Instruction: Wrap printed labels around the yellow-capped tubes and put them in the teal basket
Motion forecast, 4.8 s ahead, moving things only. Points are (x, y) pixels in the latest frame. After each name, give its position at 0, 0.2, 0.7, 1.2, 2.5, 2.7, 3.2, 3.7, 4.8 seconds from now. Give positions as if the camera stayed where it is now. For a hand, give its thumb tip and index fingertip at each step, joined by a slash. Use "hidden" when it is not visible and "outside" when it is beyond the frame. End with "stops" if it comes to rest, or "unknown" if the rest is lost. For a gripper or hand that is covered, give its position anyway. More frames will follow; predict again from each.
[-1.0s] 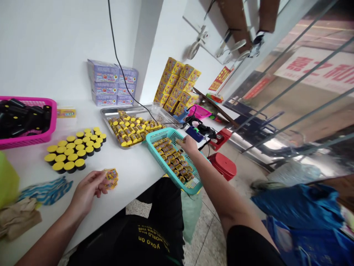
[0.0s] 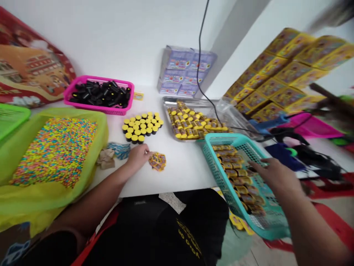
black tube with yellow cap: hidden hidden hidden hidden (163, 131) (169, 145) (171, 159) (177, 156) (175, 158)
yellow printed label: hidden hidden hidden (162, 155) (156, 144) (157, 144) (164, 149) (166, 152) (168, 156)
left hand: (152, 152)/(149, 153) (157, 157)/(153, 153) (124, 154)/(124, 152) (159, 154)/(157, 154) (156, 139)/(154, 144) (156, 139)/(154, 145) (159, 149)/(162, 150) (163, 156)/(167, 155) (173, 161)/(166, 163)
right hand: (248, 163)/(258, 164) (217, 165)/(224, 165) (161, 157)/(164, 158) (167, 157)/(170, 158) (158, 132)/(161, 129) (169, 141)/(170, 138) (171, 153)/(168, 152) (179, 152)/(179, 150) (173, 155)/(174, 158)

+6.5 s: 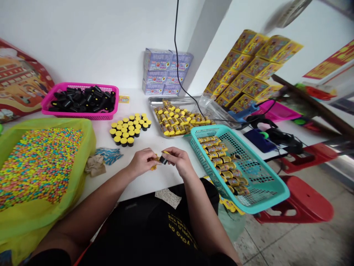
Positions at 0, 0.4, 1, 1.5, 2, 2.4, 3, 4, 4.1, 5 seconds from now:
black tube with yellow cap: (164, 158) (162, 158) (162, 155) (162, 155) (162, 154) (160, 156) (161, 157) (156, 158) (156, 155) (154, 154)
yellow printed label: (157, 160) (156, 159) (157, 159) (156, 160) (157, 158) (156, 158) (158, 158) (155, 154) (154, 153) (154, 151)
left hand: (161, 161)/(158, 161) (163, 164)/(159, 162) (161, 160)/(158, 160) (159, 154)/(156, 158) (161, 158)/(158, 159) (158, 153)/(157, 158) (160, 158)/(156, 158) (155, 149)/(156, 154) stops
right hand: (162, 154)/(163, 154) (159, 154)/(163, 154) (156, 154)/(162, 154) (159, 153)/(163, 152) (158, 151)/(164, 153) (156, 151)/(160, 154) (161, 159)/(160, 155) (156, 161)/(155, 152) stops

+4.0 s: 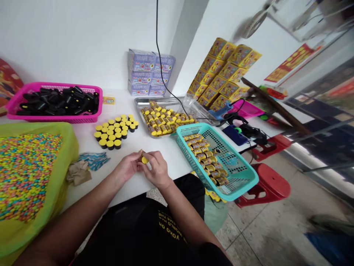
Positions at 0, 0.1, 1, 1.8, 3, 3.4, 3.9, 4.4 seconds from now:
black tube with yellow cap: (144, 159) (144, 156) (142, 155) (143, 155) (143, 155) (144, 155) (159, 156) (196, 142)
yellow printed label: (143, 155) (142, 154) (142, 152) (142, 152) (143, 153) (143, 153) (158, 154) (196, 142)
left hand: (143, 150)/(144, 155) (143, 151)/(142, 154) (142, 150)/(144, 154) (143, 150)/(143, 152) (144, 151)/(145, 155) (144, 152)/(144, 151) (149, 154)/(147, 151) (148, 153)/(146, 155)
right hand: (144, 162)/(143, 153) (144, 162)/(143, 152) (143, 162)/(142, 155) (144, 160)/(143, 154) (147, 159)/(144, 155) (144, 160)/(144, 154) (158, 160)/(159, 154) (198, 146)/(198, 140)

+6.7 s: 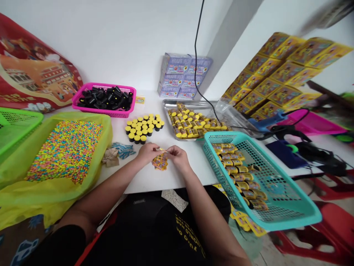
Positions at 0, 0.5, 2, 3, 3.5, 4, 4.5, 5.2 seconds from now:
black tube with yellow cap: hidden hidden (166, 151) (166, 151) (164, 154) (160, 153) (159, 152) (158, 150)
left hand: (162, 151)/(159, 151) (158, 152)/(156, 155) (163, 156)/(157, 154) (165, 157)/(162, 153) (165, 158)/(160, 156) (160, 148)/(158, 151) (160, 149)/(156, 152) (159, 145)/(158, 148)
right hand: (163, 153)/(167, 153) (145, 141)/(147, 137) (167, 148)/(168, 147) (163, 150)/(168, 148) (163, 153)/(164, 150) (159, 154)/(157, 146) stops

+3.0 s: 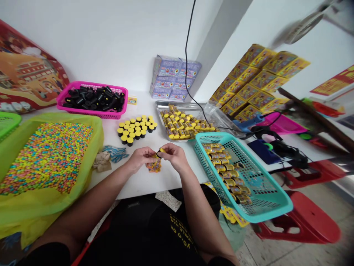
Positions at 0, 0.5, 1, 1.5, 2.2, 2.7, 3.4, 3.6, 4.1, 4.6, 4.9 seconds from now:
black tube with yellow cap: (160, 154) (158, 156) (154, 156) (154, 155) (152, 153) (152, 151) (153, 152) stops
yellow printed label: (156, 157) (156, 156) (153, 157) (152, 157) (150, 151) (152, 149) (153, 149) stops
left hand: (159, 160)/(156, 156) (159, 161)/(155, 159) (154, 151)/(153, 154) (154, 152)/(150, 155) (153, 148)/(152, 151) (153, 148)/(153, 152) (153, 149)/(154, 153) (154, 149)/(156, 152) (155, 151)/(156, 151) (154, 150)/(153, 147) (154, 151)/(152, 150)
right hand: (158, 153)/(162, 151) (158, 156)/(158, 153) (153, 157)/(151, 149) (154, 159)/(153, 152) (153, 158)/(153, 150) (154, 157)/(151, 151) (157, 157)/(152, 153) (157, 156)/(157, 150) (159, 155)/(156, 154) stops

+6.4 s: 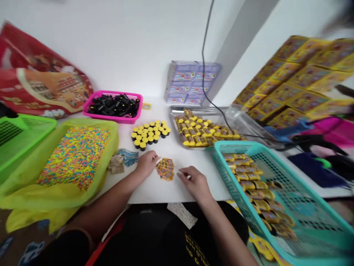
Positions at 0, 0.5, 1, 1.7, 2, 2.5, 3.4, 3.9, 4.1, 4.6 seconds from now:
black tube with yellow cap: hidden hidden hidden hidden hidden hidden (162, 141) (170, 167) (170, 168) (172, 161)
yellow printed label: hidden (167, 162) (168, 160) (164, 161) (164, 160) (155, 150) (156, 154) (162, 159) (164, 159) (164, 162)
left hand: (158, 158)/(157, 159) (131, 161)/(133, 160) (167, 162)/(165, 163) (161, 156)/(160, 161) (163, 155)/(161, 159) (155, 149)/(153, 154) (158, 156)/(157, 157) (165, 160)/(164, 159) (166, 162)/(161, 165) (169, 169)/(161, 168)
right hand: (179, 172)/(178, 172) (169, 163)/(169, 160) (167, 164)/(172, 160) (171, 162)/(168, 158) (166, 161)/(166, 158) (167, 161)/(169, 157) (162, 140)/(165, 138) (169, 162)/(168, 163) (170, 163)/(170, 164) (174, 158)/(173, 156)

